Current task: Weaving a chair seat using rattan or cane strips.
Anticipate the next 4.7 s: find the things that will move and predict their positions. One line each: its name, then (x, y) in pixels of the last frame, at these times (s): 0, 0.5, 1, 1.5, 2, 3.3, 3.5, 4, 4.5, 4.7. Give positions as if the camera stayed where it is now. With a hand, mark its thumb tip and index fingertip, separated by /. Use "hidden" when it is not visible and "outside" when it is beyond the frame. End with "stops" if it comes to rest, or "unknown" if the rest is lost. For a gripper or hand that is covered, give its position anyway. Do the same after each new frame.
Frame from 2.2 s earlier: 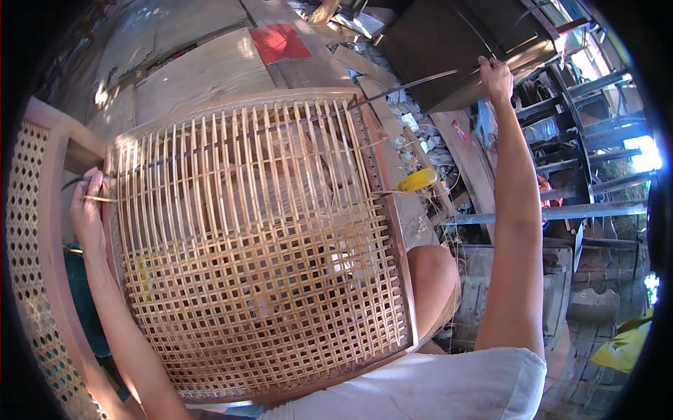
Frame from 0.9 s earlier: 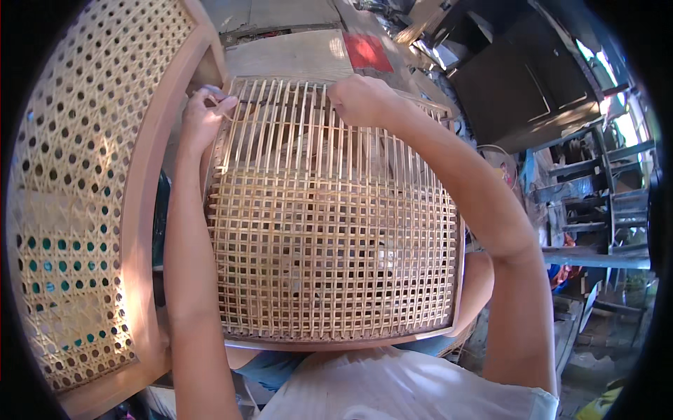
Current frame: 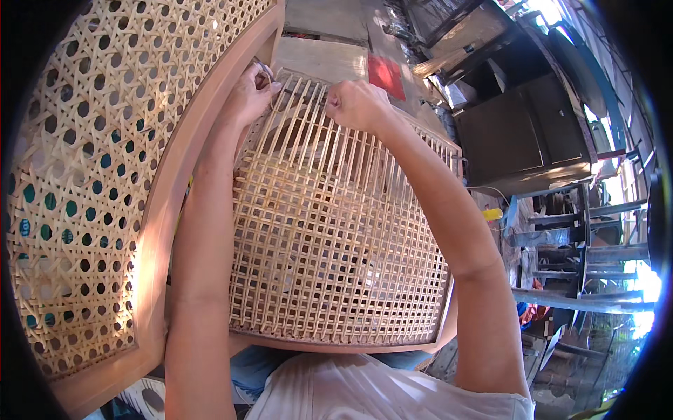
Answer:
long dark metal weaving rod: (355, 114) (371, 117) stops
thin pale cane strip: (347, 134) (362, 143) (380, 148) (386, 149) (378, 144) (374, 147) (353, 145) (364, 141) (372, 148) (367, 151)
left hand: (281, 82)/(270, 77) (257, 81)/(248, 91) (253, 85)/(237, 97) (249, 78)/(234, 92) (221, 85)/(211, 100) (212, 69)/(208, 79) (199, 73)/(198, 77) (274, 91)/(259, 78) (256, 104)/(238, 115) (247, 114)/(222, 126)
right hand: (340, 107)/(338, 105) (439, 111)/(441, 105) (500, 167)/(494, 172) (495, 193)/(491, 201) (464, 187)/(467, 193) (455, 192)/(449, 201) (478, 196)/(469, 201) (456, 241)/(449, 238) (433, 193)/(431, 186) (430, 190)/(429, 185)

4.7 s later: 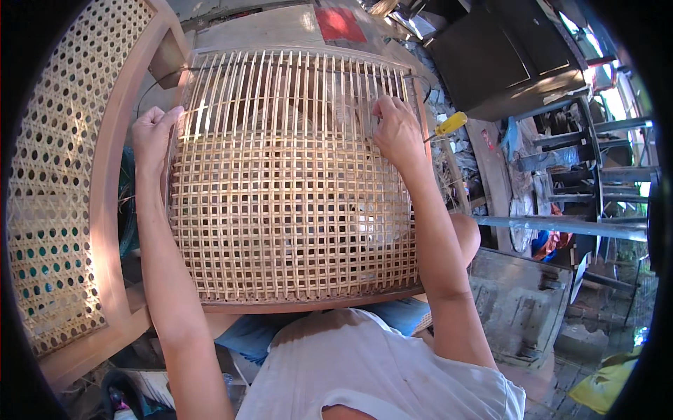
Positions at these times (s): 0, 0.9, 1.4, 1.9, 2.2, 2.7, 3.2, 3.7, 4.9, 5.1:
thin pale cane strip: (297, 98) (286, 107) (282, 110) (281, 112) (274, 116) (275, 121) (276, 122) (277, 125) (303, 123) (329, 121)
left hand: (179, 109)/(160, 128) (194, 111)/(168, 132) (185, 112)/(162, 130) (185, 115)/(162, 127) (189, 118)/(166, 127) (190, 117)/(170, 124) (192, 119)/(170, 127) (188, 120)/(166, 126) (168, 105)/(160, 113) (313, 120)/(315, 110)
right hand: (383, 118)/(380, 112) (349, 112)/(343, 108) (342, 115)/(341, 115) (308, 117)/(304, 115) (282, 113)/(274, 107) (261, 116)/(260, 109) (224, 123)/(216, 118) (218, 131)/(222, 117) (336, 198)/(314, 176) (406, 195)/(399, 182)

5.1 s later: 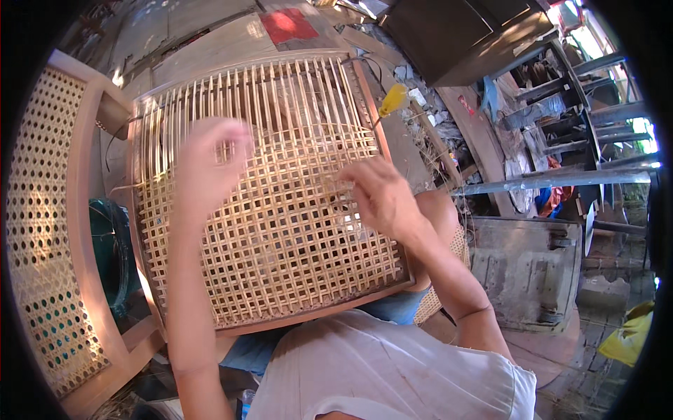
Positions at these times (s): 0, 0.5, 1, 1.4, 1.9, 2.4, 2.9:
thin pale cane strip: (254, 136) (258, 141) (249, 147) (253, 143) (254, 143) (265, 141) (268, 141)
left hand: (238, 141)/(239, 130) (340, 149)/(319, 117) (321, 156)/(313, 128) (322, 157)/(315, 132) (324, 157)/(314, 127) (369, 149)/(351, 128) (360, 146)/(353, 127)
right hand: (356, 190)/(343, 179) (365, 154)/(350, 139) (335, 137)/(331, 126) (335, 139)/(333, 129) (378, 171)/(367, 148) (377, 164)/(384, 136) (376, 163)/(378, 135)

